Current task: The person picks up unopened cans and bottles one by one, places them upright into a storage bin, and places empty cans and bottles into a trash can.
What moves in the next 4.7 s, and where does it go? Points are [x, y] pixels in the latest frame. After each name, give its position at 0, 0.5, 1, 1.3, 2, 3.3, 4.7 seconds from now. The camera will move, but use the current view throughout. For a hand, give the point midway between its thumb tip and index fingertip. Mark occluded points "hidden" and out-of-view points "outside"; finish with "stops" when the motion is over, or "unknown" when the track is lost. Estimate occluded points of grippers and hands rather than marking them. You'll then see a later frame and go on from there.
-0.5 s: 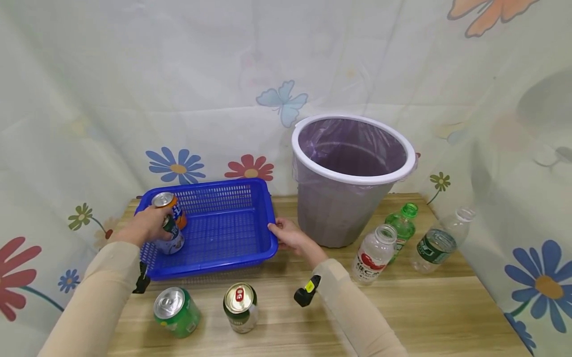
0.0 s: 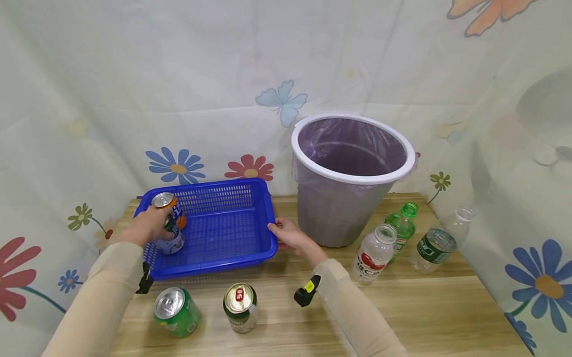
left hand: [182, 225] [182, 225] [181, 222] [178, 219] [181, 224] [201, 247] [200, 296]

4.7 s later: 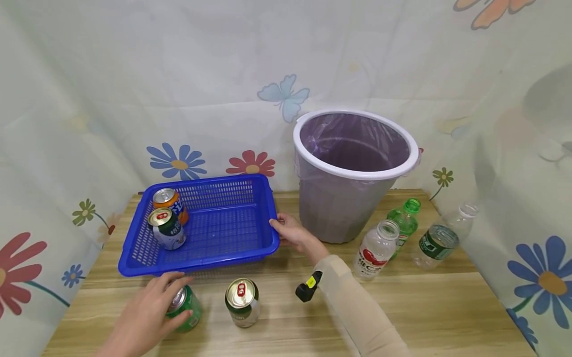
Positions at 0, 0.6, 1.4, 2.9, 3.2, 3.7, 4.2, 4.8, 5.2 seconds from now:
bright green soda can with silver top: [181, 307] [181, 307] [182, 309] [182, 309] [180, 309] [171, 305] [162, 299] [156, 284] [152, 273]
left hand: [202, 292] [203, 297] [201, 300] [201, 302] [199, 302] [191, 300] [182, 295] [174, 281] [170, 270]

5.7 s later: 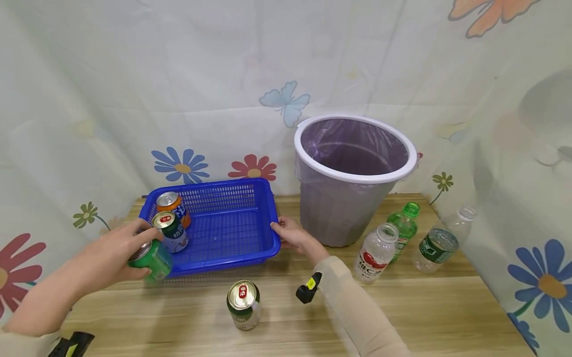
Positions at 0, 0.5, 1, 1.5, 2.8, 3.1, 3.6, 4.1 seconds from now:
bright green soda can with silver top: [151, 259] [150, 246] [150, 242] [155, 242] [165, 246] stops
left hand: [168, 254] [164, 241] [165, 236] [169, 236] [180, 244] stops

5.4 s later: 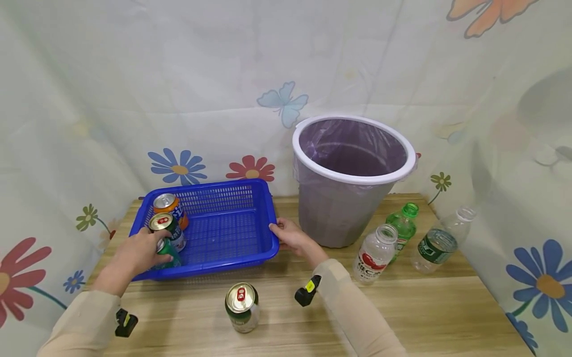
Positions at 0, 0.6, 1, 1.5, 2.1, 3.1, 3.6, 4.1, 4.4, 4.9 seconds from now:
left hand: [180, 246] [176, 238] [175, 238] [190, 239] [216, 256] [247, 293] [257, 302] [262, 307] stops

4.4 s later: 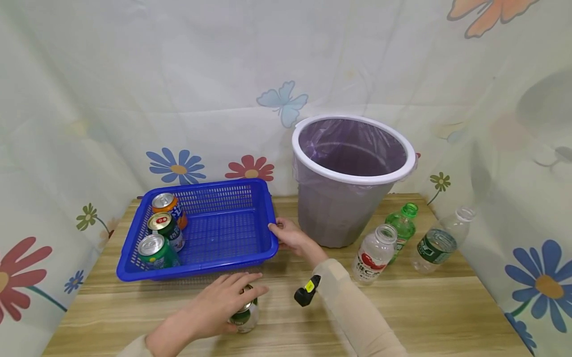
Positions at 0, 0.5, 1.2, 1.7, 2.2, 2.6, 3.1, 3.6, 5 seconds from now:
dark green and white can with gold top: [242, 307] [243, 308] [243, 309] [244, 309] [244, 309] [244, 309] [244, 309] [238, 305] [236, 293]
left hand: [260, 306] [261, 308] [257, 310] [257, 311] [257, 312] [257, 311] [256, 311] [249, 306] [247, 294]

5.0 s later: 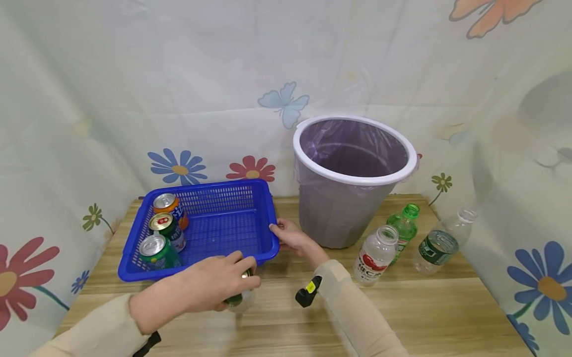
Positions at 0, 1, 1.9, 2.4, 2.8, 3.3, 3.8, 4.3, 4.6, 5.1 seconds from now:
dark green and white can with gold top: [237, 294] [222, 266] [200, 243] [196, 234] [197, 228] [199, 225] [198, 221] stops
left hand: [248, 294] [234, 270] [212, 241] [207, 233] [209, 226] [212, 221] [212, 216] stops

